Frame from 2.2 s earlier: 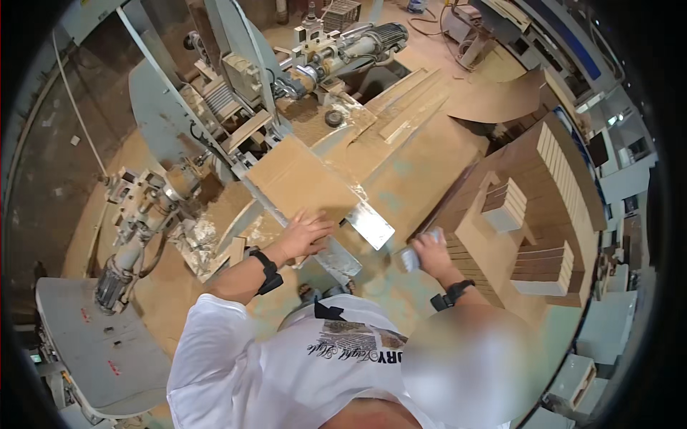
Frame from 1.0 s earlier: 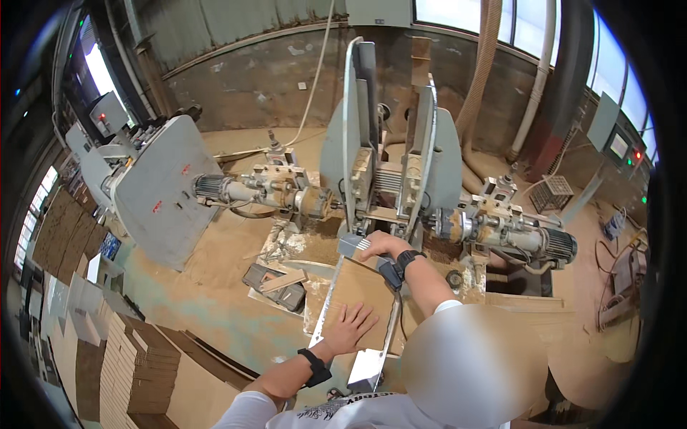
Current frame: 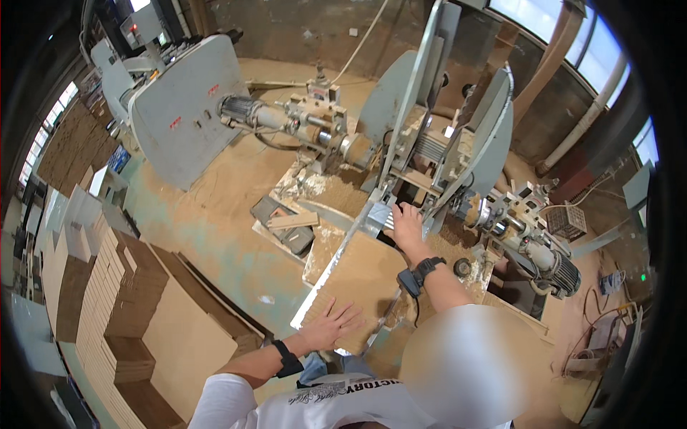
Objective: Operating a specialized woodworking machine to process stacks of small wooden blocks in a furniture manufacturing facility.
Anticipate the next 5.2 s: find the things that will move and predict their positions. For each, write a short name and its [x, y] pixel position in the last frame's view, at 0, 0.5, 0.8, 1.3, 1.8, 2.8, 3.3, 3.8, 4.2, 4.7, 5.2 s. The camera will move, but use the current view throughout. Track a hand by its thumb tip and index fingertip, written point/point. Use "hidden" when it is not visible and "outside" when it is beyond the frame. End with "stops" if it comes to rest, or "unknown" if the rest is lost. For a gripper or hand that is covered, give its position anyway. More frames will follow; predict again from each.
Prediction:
ribbed metal block: [381, 218] [397, 221] stops
stack of drilled wooden slats: [354, 287] [354, 287] [352, 288] [358, 287] [362, 294] [351, 269] [350, 279] [368, 307] [367, 304] [298, 330] [181, 344]
left hand: [339, 349]/[366, 322] [350, 354]/[369, 322] [357, 346]/[374, 311] [353, 343]/[375, 313] [347, 334]/[348, 338] [339, 317]/[319, 304] [330, 316]/[323, 303] [343, 327]/[360, 323] [345, 340]/[352, 328] [258, 347]/[276, 339] [149, 355]/[148, 349]
right hand: [388, 227]/[396, 207] [365, 259]/[375, 245] [364, 254]/[374, 235] [363, 262]/[369, 236] [369, 262]/[384, 238] [376, 258]/[385, 224] [384, 253]/[386, 219] [376, 274]/[382, 247] [379, 277]/[378, 252] [344, 311]/[348, 269] [215, 326]/[221, 325]

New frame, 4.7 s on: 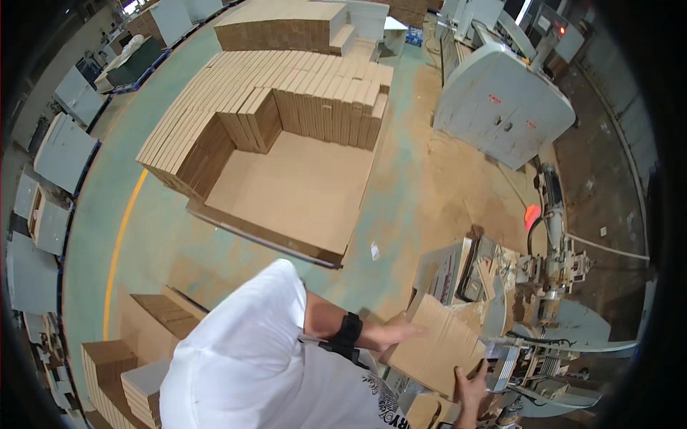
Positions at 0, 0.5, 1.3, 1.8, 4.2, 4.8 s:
stack of drilled wooden slats: [440, 345] [350, 212] [299, 151] [287, 128] hidden hidden
left hand: [429, 329]/[429, 333] [345, 193]/[340, 182] [289, 148]/[285, 141] [269, 133]/[264, 141] [301, 216]/[299, 224] [310, 316]/[306, 312]
right hand: [460, 370]/[490, 359] [378, 241]/[376, 243] [303, 162]/[294, 168] [288, 148]/[282, 152] [231, 393]/[217, 318] [70, 381]/[81, 367]

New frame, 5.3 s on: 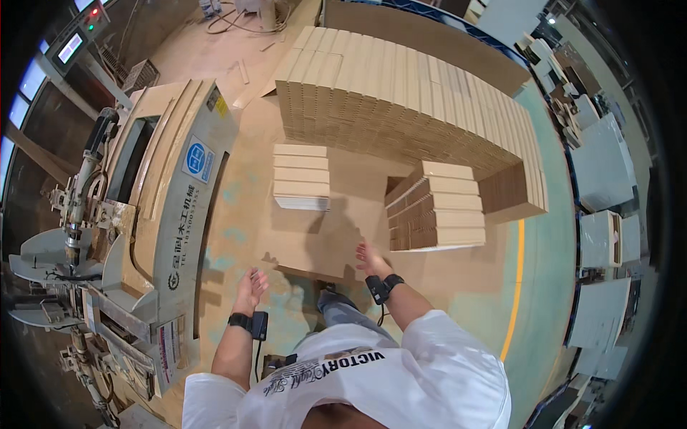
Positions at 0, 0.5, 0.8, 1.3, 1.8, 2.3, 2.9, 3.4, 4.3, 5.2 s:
stack of wooden slats: [302, 194] [303, 197] [304, 197] [286, 233] [202, 276] [125, 330] [121, 332] [115, 342] hidden hidden
stack of wooden slats: [302, 175] [302, 180] [303, 180] [284, 212] [180, 264] [104, 326] [101, 332] [85, 349] hidden hidden
left hand: [251, 268]/[258, 270] [272, 188]/[281, 193] [280, 190]/[288, 192] [261, 223]/[271, 222] [177, 283]/[184, 273] [113, 343]/[117, 333] [120, 358]/[123, 348] [136, 333]/[134, 331] [51, 372]/[53, 361] unknown
right hand: [362, 236]/[354, 245] [342, 183]/[336, 192] [336, 186]/[325, 189] [322, 213]/[312, 218] [216, 243]/[210, 251] [117, 294]/[119, 304] [103, 303]/[110, 310] [109, 337]/[98, 344] unknown

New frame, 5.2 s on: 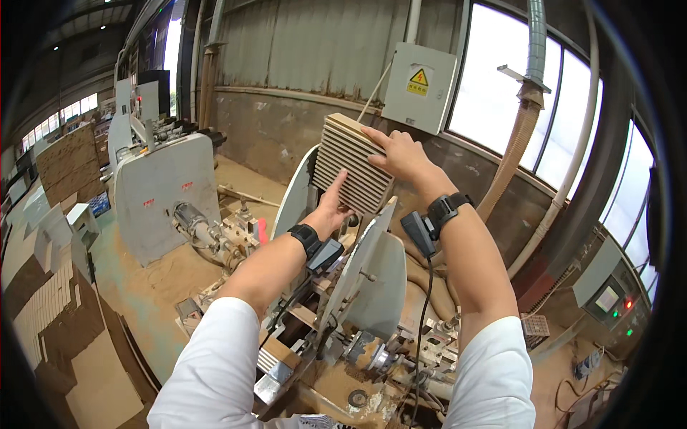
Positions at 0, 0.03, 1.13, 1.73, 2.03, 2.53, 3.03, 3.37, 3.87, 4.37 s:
stack of wooden slats: [355, 166] [354, 169] [327, 267] [325, 273] stops
stack of wooden slats: hidden hidden hidden [204, 385] [205, 379] [217, 381] [219, 359] [288, 222] [344, 168] [338, 214]
left hand: [344, 170]/[346, 181] [344, 174]/[344, 185] [323, 298]/[322, 304] [231, 295]/[236, 292] [188, 376]/[171, 374] [216, 395]/[214, 394] [221, 359]/[239, 357] [281, 222]/[304, 226] [335, 163]/[350, 174] [330, 209]/[340, 219]
right hand: [375, 159]/[367, 130] [374, 163]/[365, 134] [322, 256]/[324, 243] [318, 244]/[325, 234] [229, 392]/[225, 360] [232, 397]/[225, 371] [235, 382]/[225, 354] [316, 236]/[298, 196] [371, 171]/[361, 139] [359, 208]/[356, 194]

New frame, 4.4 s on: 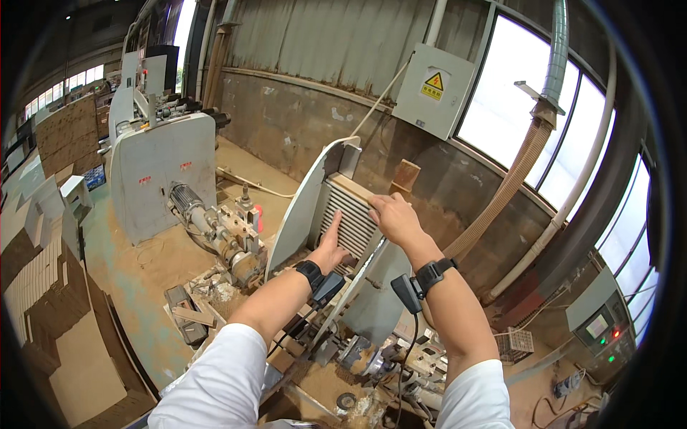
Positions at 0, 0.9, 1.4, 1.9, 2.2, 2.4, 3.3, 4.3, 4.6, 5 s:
stack of wooden slats: [351, 217] [340, 239] stops
single wooden slat: hidden hidden [206, 395] [206, 395] [206, 395] [208, 393] [178, 417] [170, 416] [131, 385] [95, 355]
single wooden slat: hidden hidden hidden hidden hidden [261, 415] [261, 415] [214, 411] [145, 371] [105, 348]
left hand: [341, 209]/[348, 219] [125, 349]/[132, 355] [137, 402]/[138, 408] [180, 416]/[176, 415] [203, 409]/[201, 405] [208, 404]/[207, 398] [178, 425]/[186, 428] [172, 424]/[178, 425] [133, 389]/[140, 389] [95, 359]/[104, 359]
right hand: [374, 212]/[372, 197] [382, 223]/[388, 206] [190, 380]/[192, 368] [182, 375]/[192, 369] [184, 376]/[198, 375] [198, 378]/[206, 374] [220, 418]/[225, 419] [221, 417]/[221, 417] [151, 383]/[153, 379] [109, 375]/[111, 361]

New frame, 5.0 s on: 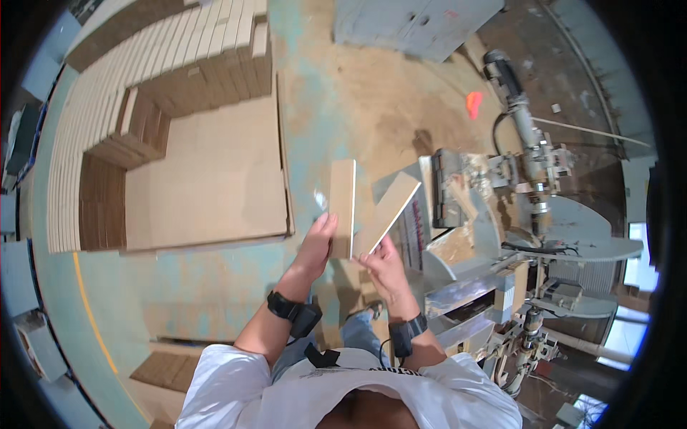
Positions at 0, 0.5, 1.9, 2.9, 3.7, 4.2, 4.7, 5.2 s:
single wooden slat: [341, 209] [461, 291] [634, 266] [627, 251] [625, 250] [617, 251] [613, 252] [613, 255]
single wooden slat: [386, 214] [463, 300] [631, 264] [624, 249] [622, 248] [613, 249] [610, 251] [609, 253]
left hand: [332, 214]/[345, 214] [440, 288]/[444, 280] [438, 300]/[436, 303] [420, 297]/[422, 303] [422, 303]/[421, 303] [407, 316]/[409, 322] stops
right hand: [364, 255]/[369, 227] [445, 332]/[452, 311] [625, 284]/[633, 280] [619, 272]/[628, 268] [619, 271]/[626, 267] [611, 265]/[616, 262] stops

